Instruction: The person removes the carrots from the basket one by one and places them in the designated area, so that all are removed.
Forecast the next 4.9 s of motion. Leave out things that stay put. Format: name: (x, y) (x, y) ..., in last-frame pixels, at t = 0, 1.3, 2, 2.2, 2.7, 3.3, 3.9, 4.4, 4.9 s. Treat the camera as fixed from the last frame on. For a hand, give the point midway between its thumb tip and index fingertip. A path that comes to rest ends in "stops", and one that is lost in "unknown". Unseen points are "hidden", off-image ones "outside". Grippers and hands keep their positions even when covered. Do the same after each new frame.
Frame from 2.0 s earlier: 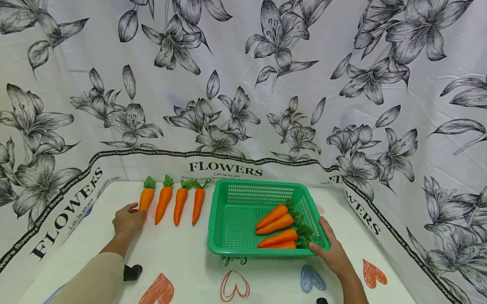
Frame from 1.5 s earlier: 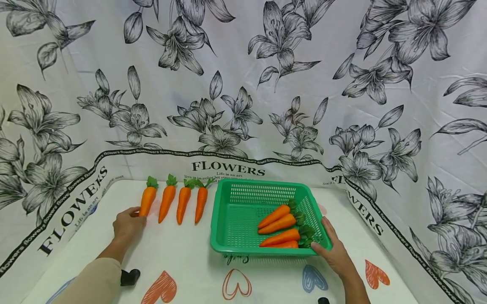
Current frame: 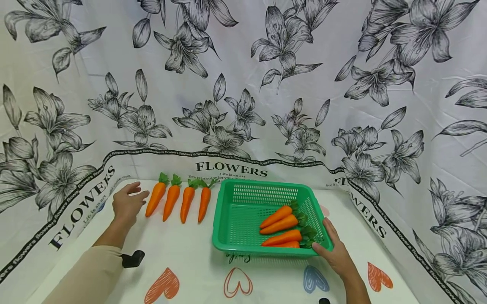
left hand: (135, 187) (164, 179) (191, 177) (198, 177) (211, 175) (228, 171) (240, 171) (256, 177) (267, 188)

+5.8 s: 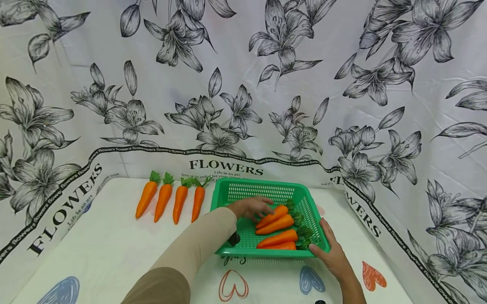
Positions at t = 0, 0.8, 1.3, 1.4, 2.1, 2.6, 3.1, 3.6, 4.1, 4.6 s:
orange toy carrot with green leaves: (274, 215) (274, 220) (275, 216) (276, 214) (283, 205) (288, 199) (289, 192) (285, 188) (274, 183) (253, 180)
left hand: (270, 209) (268, 221) (269, 219) (269, 217) (275, 207) (279, 200) (282, 192) (276, 188) (264, 183) (242, 182)

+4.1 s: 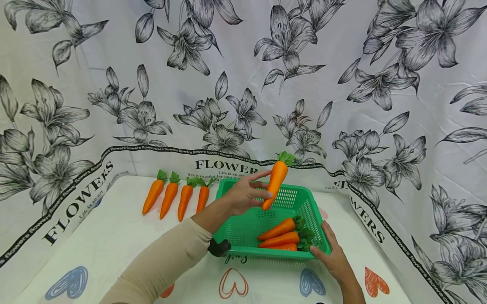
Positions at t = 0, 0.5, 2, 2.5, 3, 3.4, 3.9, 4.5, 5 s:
orange toy carrot with green leaves: (275, 182) (255, 179) (209, 199) (187, 209) (184, 220) (188, 228) (189, 237) (189, 246) (189, 251)
left hand: (266, 182) (245, 181) (194, 199) (171, 211) (170, 223) (176, 230) (180, 240) (180, 250) (182, 254)

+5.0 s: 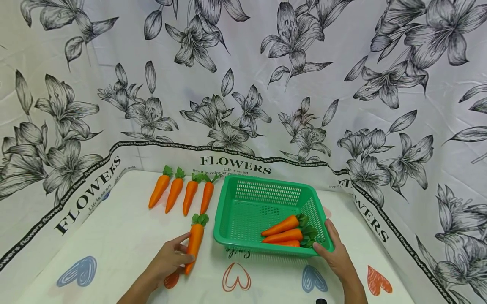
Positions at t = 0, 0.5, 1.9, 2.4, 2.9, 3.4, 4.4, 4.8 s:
orange toy carrot with green leaves: (194, 244) (199, 246) (194, 248) (198, 231) stops
left hand: (187, 247) (188, 250) (184, 252) (179, 234) (184, 202) (197, 169) (227, 152) (239, 158)

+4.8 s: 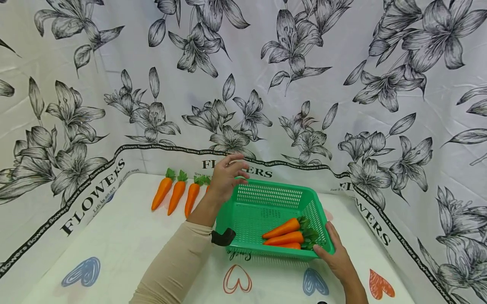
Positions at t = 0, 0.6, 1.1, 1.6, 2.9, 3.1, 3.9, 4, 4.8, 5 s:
orange toy carrot with green leaves: (284, 228) (284, 228) (284, 228) (284, 228) (286, 228) (287, 227) (292, 225) (292, 224) (298, 212) (298, 209)
left hand: (239, 160) (255, 168) (268, 182) (278, 201) (280, 232) (281, 231) (287, 229) (287, 228) (291, 215) (292, 213)

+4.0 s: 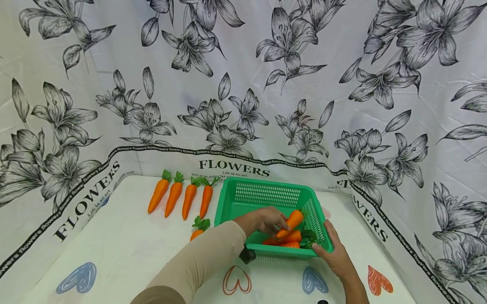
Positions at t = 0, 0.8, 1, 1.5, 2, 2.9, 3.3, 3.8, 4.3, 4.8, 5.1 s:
orange toy carrot with green leaves: (291, 223) (296, 211) (297, 208) (298, 205) (297, 198) (288, 195) (283, 198) (269, 200) (255, 201) (239, 203) (230, 202)
left hand: (286, 227) (290, 215) (291, 212) (291, 208) (290, 202) (282, 198) (275, 200) (259, 202) (246, 203) (229, 205) (218, 204)

